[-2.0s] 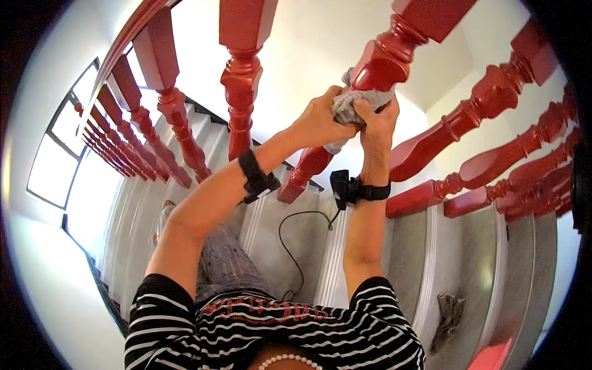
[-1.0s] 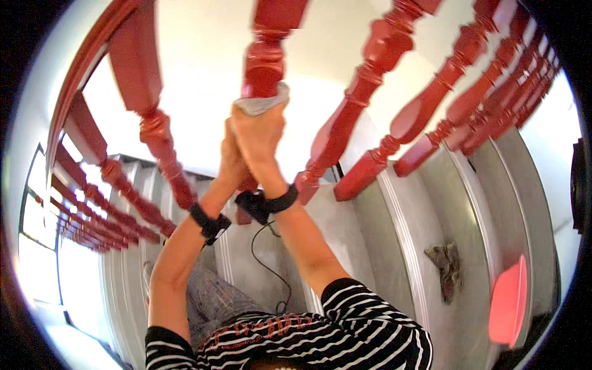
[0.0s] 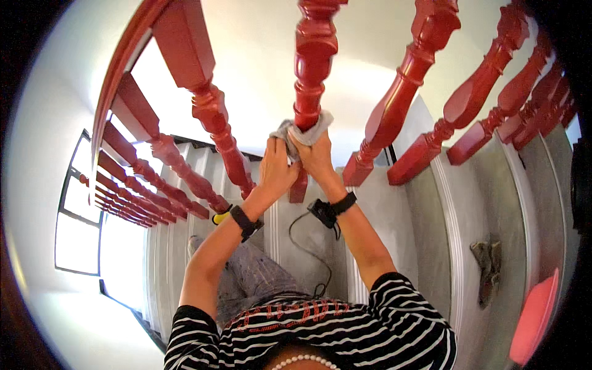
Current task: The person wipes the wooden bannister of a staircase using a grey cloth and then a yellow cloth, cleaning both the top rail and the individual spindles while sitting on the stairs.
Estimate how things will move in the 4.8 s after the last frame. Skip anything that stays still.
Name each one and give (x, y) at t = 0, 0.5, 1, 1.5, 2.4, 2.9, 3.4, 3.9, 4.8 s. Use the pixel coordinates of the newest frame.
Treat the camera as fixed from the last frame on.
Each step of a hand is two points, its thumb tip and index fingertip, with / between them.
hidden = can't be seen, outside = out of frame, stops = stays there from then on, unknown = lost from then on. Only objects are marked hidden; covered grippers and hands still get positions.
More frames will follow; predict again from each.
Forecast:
grey cloth: (303, 132) (321, 46) (312, 38) (305, 47) (319, 88) (320, 39) (326, 35) (336, 34) (193, 104)
left hand: (298, 156)/(286, 139) (301, 46)/(282, 14) (320, 41)/(298, 32) (341, 64)/(303, 49) (294, 95)/(296, 99) (282, 21)/(268, 10) (310, 18)/(308, 16) (333, 26)/(319, 18) (191, 132)/(192, 120)
right hand: (290, 131)/(308, 113) (332, 37)/(350, 27) (296, 17)/(310, 7) (328, 24)/(306, 5) (293, 83)/(314, 68) (343, 19)/(357, 7) (318, 25)/outside (321, 44)/(320, 27) (188, 132)/(177, 112)

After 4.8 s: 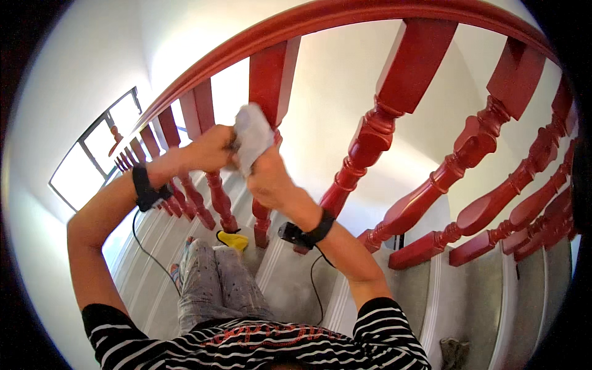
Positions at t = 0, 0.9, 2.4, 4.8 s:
grey cloth: (252, 137) (412, 82) (390, 114) hidden
left hand: (240, 159)/(243, 148) (402, 35)/(405, 46) (386, 83)/(374, 80) unknown
right hand: (239, 160)/(236, 139) (432, 29)/(419, 26) (439, 71)/(395, 62) unknown

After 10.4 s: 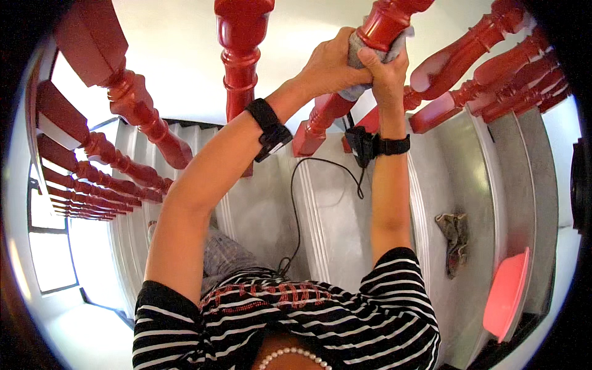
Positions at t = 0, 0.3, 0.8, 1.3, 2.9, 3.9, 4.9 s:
grey cloth: (359, 67) (363, 61) (348, 93) (314, 120) (318, 135) (329, 143) (298, 156)
left hand: (373, 74)/(358, 29) (365, 84)/(347, 46) (337, 109)/(320, 72) (311, 138)/(298, 113) (314, 132)/(314, 107) (303, 177)/(295, 157) (287, 132)/(284, 119)
right hand: (359, 50)/(377, 25) (344, 56)/(360, 39) (325, 93)/(354, 75) (315, 125)/(317, 113) (342, 130)/(333, 118) (357, 125)/(345, 118) (316, 154)/(312, 156)

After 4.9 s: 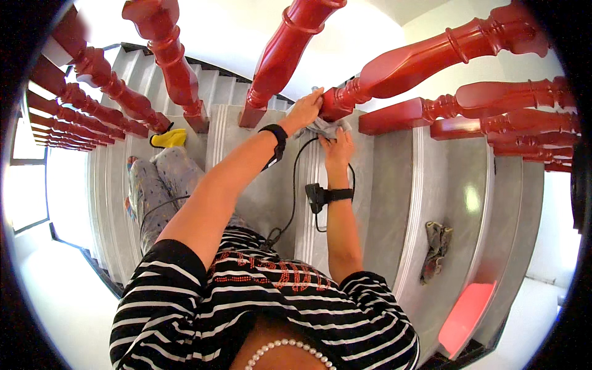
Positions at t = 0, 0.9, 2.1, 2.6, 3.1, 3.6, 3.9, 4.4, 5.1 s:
grey cloth: (322, 126) (365, 142) hidden hidden hidden hidden hidden hidden hidden
left hand: (320, 99)/(321, 86) (366, 104)/(379, 116) unknown
right hand: (340, 131)/(335, 130) (390, 140)/(390, 125) (536, 112)/(537, 99) unknown

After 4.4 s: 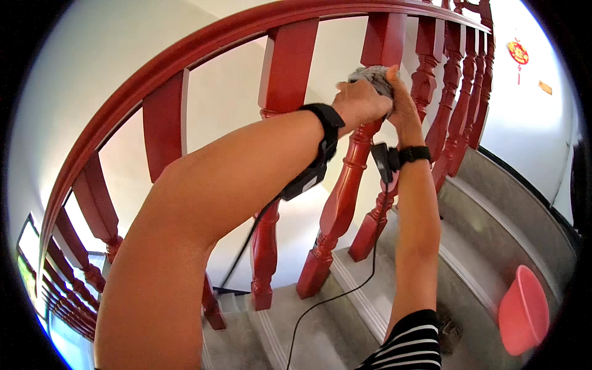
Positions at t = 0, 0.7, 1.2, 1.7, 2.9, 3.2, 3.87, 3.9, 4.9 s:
grey cloth: (373, 80) (373, 77) (364, 90) (367, 118) (360, 170) (356, 166) (349, 160) (352, 161) (329, 226)
left hand: (389, 106)/(366, 101) (372, 107)/(361, 103) (370, 132)/(353, 125) (362, 163)/(350, 145) (354, 204)/(332, 175) (359, 189)/(332, 157) (365, 185)/(341, 169) (365, 185)/(342, 168) (337, 245)/(322, 230)
right hand: (391, 68)/(371, 70) (363, 74)/(367, 74) (354, 97)/(394, 90) (353, 125)/(380, 121) (379, 161)/(407, 146) (348, 169)/(386, 139) (359, 151)/(353, 138) (356, 151)/(353, 138) (324, 230)/(340, 219)

